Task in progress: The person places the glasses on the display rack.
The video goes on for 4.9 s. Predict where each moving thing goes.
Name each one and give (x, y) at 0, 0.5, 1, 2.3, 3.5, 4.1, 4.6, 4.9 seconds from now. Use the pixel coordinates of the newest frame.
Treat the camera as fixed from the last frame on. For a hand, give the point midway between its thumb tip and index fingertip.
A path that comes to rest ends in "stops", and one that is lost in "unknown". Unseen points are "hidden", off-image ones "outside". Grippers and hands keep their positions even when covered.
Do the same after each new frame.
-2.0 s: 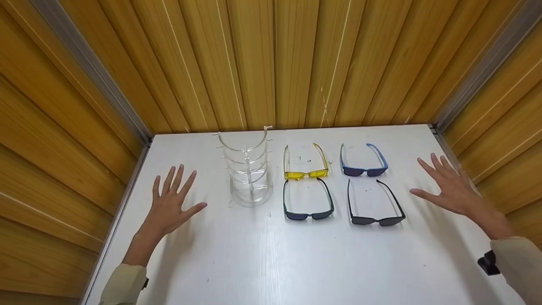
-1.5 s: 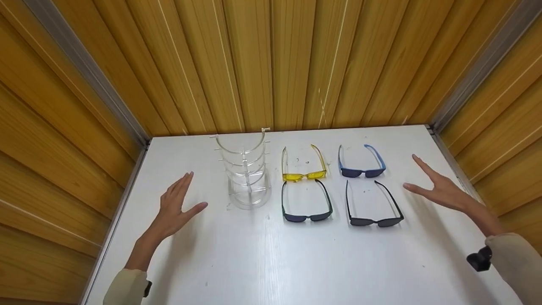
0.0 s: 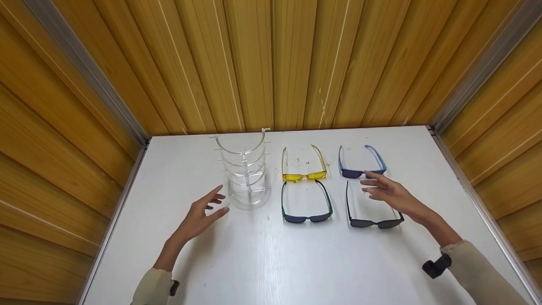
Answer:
dark green-framed sunglasses: (307, 218) (307, 218) (307, 218) (307, 218) (303, 224) (297, 228) (295, 230) (293, 230)
left hand: (231, 200) (248, 204) (268, 207) (289, 206) (281, 212) (276, 215) (272, 215) (271, 215)
right hand: (371, 185) (354, 188) (341, 192) (331, 201) (332, 205) (327, 210) (325, 213) (323, 213)

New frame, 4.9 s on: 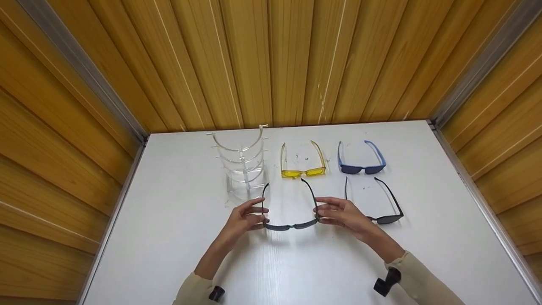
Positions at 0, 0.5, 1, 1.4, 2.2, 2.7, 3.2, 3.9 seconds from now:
dark green-framed sunglasses: (291, 226) (287, 228) (279, 228) (272, 227) (260, 216) (255, 206) (252, 199) (248, 190)
left hand: (270, 211) (265, 213) (255, 215) (248, 213) (235, 205) (231, 198) (229, 193) (226, 185)
right hand: (322, 209) (318, 210) (309, 211) (302, 212) (289, 203) (284, 194) (279, 188) (276, 180)

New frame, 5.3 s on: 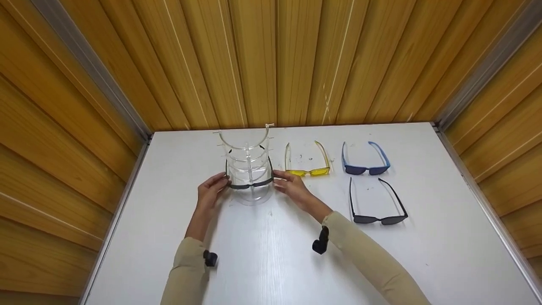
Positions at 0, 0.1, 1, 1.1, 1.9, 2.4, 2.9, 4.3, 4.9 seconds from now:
left hand: (230, 180) (231, 180) (231, 194) (236, 197) (285, 206) (316, 210) (343, 211) (356, 209) (345, 208)
right hand: (278, 180) (279, 180) (304, 185) (313, 187) (393, 185) (423, 192) (429, 201) (407, 210) (401, 209)

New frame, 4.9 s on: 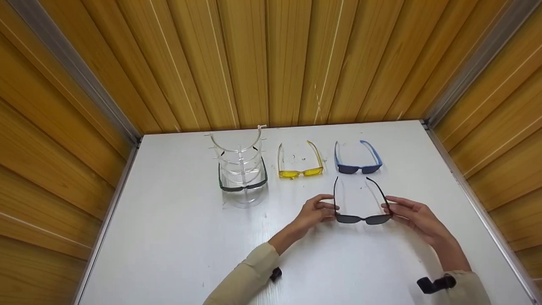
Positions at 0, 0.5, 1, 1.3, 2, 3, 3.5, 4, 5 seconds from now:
black sunglasses: (363, 219) (351, 220) (331, 226) (319, 227) (302, 226) (290, 218) (284, 220) (277, 218) (260, 218)
left hand: (339, 208) (326, 209) (307, 216) (294, 218) (277, 218) (265, 210) (257, 213) (250, 212) (231, 213)
right hand: (393, 207) (380, 207) (361, 211) (348, 211) (331, 208) (324, 201) (316, 202) (309, 202) (293, 203)

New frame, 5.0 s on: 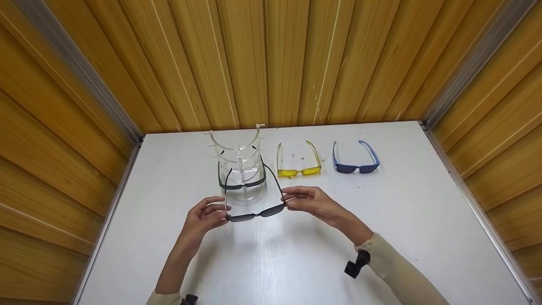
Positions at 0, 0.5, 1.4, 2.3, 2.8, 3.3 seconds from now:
black sunglasses: (257, 214) (252, 209) (246, 185) (243, 174) stops
left hand: (229, 210) (224, 205) (221, 181) (219, 170) (218, 171) (215, 173)
right hand: (290, 201) (286, 196) (276, 174) (271, 166) (272, 169) (275, 171)

